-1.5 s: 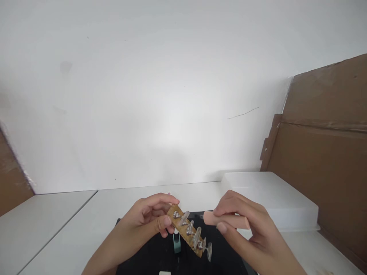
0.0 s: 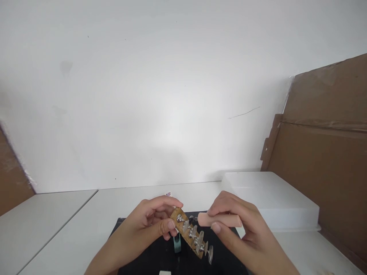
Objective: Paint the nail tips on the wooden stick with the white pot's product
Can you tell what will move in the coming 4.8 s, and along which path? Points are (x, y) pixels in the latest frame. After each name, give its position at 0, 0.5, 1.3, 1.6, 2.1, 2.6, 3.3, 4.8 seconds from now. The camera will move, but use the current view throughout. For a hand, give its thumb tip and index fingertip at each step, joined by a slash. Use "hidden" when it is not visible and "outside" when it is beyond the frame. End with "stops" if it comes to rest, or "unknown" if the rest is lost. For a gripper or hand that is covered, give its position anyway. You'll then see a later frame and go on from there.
pink-handled polish brush: (217, 220) (221, 223) (220, 217) (219, 225) (217, 219) (216, 228) (219, 218) (220, 218)
left hand: (178, 218)/(183, 209) (177, 217)/(182, 208) (177, 219)/(183, 209) (178, 217)/(184, 208) (180, 221)/(186, 212) (180, 217)/(186, 209) (179, 220)/(185, 213) (181, 224)/(188, 217)
right hand: (211, 218)/(208, 227) (217, 221)/(214, 225) (216, 214)/(215, 223) (214, 227)/(211, 226) (211, 216)/(212, 228) (214, 228)/(210, 229) (212, 212)/(215, 223) (215, 213)/(212, 221)

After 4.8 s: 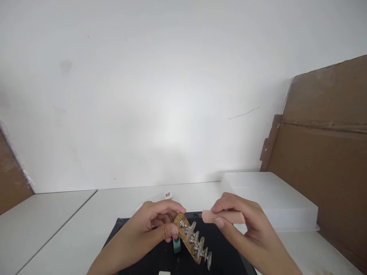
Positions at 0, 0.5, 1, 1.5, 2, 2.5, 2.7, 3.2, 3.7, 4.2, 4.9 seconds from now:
wooden stick with nail tips: (188, 237) (189, 234) (190, 235) (190, 224) (187, 217) (182, 224) (181, 226) (179, 220) (179, 217) (180, 219) (182, 220)
pink-handled polish brush: (220, 218) (222, 216) (222, 213) (224, 221) (228, 220) (229, 220) (230, 220) (230, 221) (230, 221) (229, 223) (218, 225)
left hand: (181, 224)/(188, 218) (180, 222)/(187, 216) (179, 224)/(188, 218) (178, 220)/(183, 213) (172, 215)/(178, 209) (174, 211)/(178, 208) (173, 209)/(178, 206) (165, 206)/(172, 200) (167, 205)/(174, 201) (169, 206)/(178, 202) (172, 207)/(180, 202)
right hand: (216, 213)/(213, 221) (218, 213)/(215, 224) (217, 210)/(217, 221) (218, 217)/(218, 225) (223, 215)/(221, 222) (223, 215)/(224, 224) (222, 216)/(224, 224) (223, 216)/(224, 225) (224, 217)/(224, 226) (223, 219)/(224, 227) (215, 228)/(213, 234)

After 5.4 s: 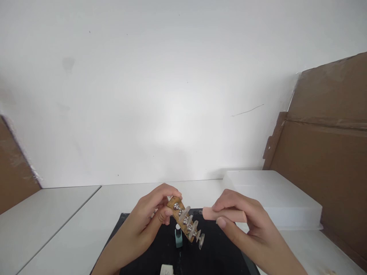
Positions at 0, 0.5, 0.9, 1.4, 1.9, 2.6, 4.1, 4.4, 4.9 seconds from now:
pink-handled polish brush: (221, 215) (219, 215) (224, 218) (226, 219) (226, 219) (221, 212) (229, 218) (226, 217) (222, 219)
left hand: (171, 205)/(180, 199) (172, 206)/(182, 200) (171, 205)/(180, 199) (173, 208)/(180, 203) (174, 205)/(184, 200) (174, 207)/(186, 202) (177, 207)/(189, 200) (177, 205)/(187, 199) (176, 205)/(185, 200)
right hand: (217, 214)/(213, 219) (215, 214)/(212, 220) (220, 214)/(218, 218) (221, 215)/(221, 222) (220, 215)/(220, 220) (216, 209)/(215, 215) (222, 216)/(223, 224) (220, 213)/(218, 221) (218, 217)/(217, 221)

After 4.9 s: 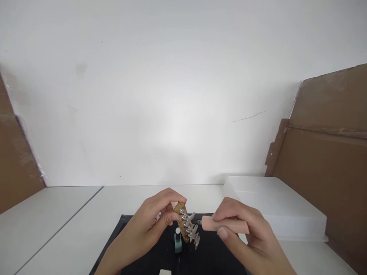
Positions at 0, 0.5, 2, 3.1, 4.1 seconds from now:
pink-handled polish brush: (222, 225) (218, 223) (226, 219) (223, 222) (224, 224)
right hand: (218, 223)/(217, 227) (214, 224)/(213, 229) (223, 216)/(221, 223) (218, 217)/(218, 225) (219, 220)/(218, 225)

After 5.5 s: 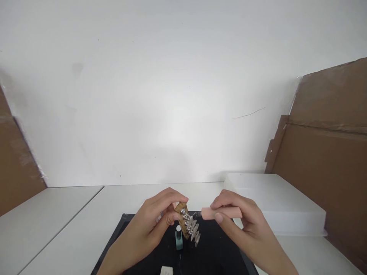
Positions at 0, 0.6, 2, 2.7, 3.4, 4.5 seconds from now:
wooden stick with nail tips: (183, 220) (183, 222) (183, 219) (182, 221) (180, 229) (179, 233)
pink-handled polish brush: (218, 213) (220, 219) (220, 219) (221, 220) (223, 210) (219, 219)
right hand: (214, 210)/(210, 218) (215, 215)/(215, 223) (214, 213)/(214, 216) (216, 217)/(216, 220) (218, 208)/(217, 213) (218, 221)/(210, 223)

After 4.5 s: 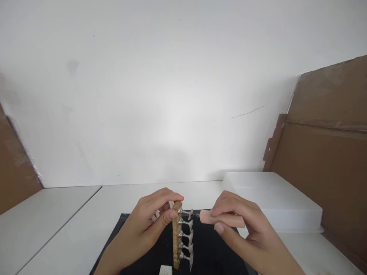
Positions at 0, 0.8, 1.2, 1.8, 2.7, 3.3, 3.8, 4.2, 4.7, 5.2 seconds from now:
wooden stick with nail tips: (177, 234) (178, 242) (174, 243) (175, 244) (174, 247) (177, 246) (179, 243) (181, 241) (181, 237) (183, 237)
pink-handled polish brush: (218, 219) (218, 216) (218, 215) (219, 219) (222, 212) (221, 215) (219, 218) (221, 219) (219, 219) (217, 222)
left hand: (176, 208)/(185, 205) (178, 200)/(182, 205) (175, 197)/(181, 205) (177, 196)/(182, 204) (176, 200)/(182, 206) (176, 203)/(185, 206) stops
right hand: (217, 222)/(209, 224) (216, 218)/(211, 218) (215, 217)/(210, 218) (215, 221)/(209, 219) (218, 211)/(216, 214) (216, 213)/(214, 216) (214, 216)/(213, 222) (216, 219)/(215, 222) (214, 217)/(213, 222) (212, 219)/(212, 225)

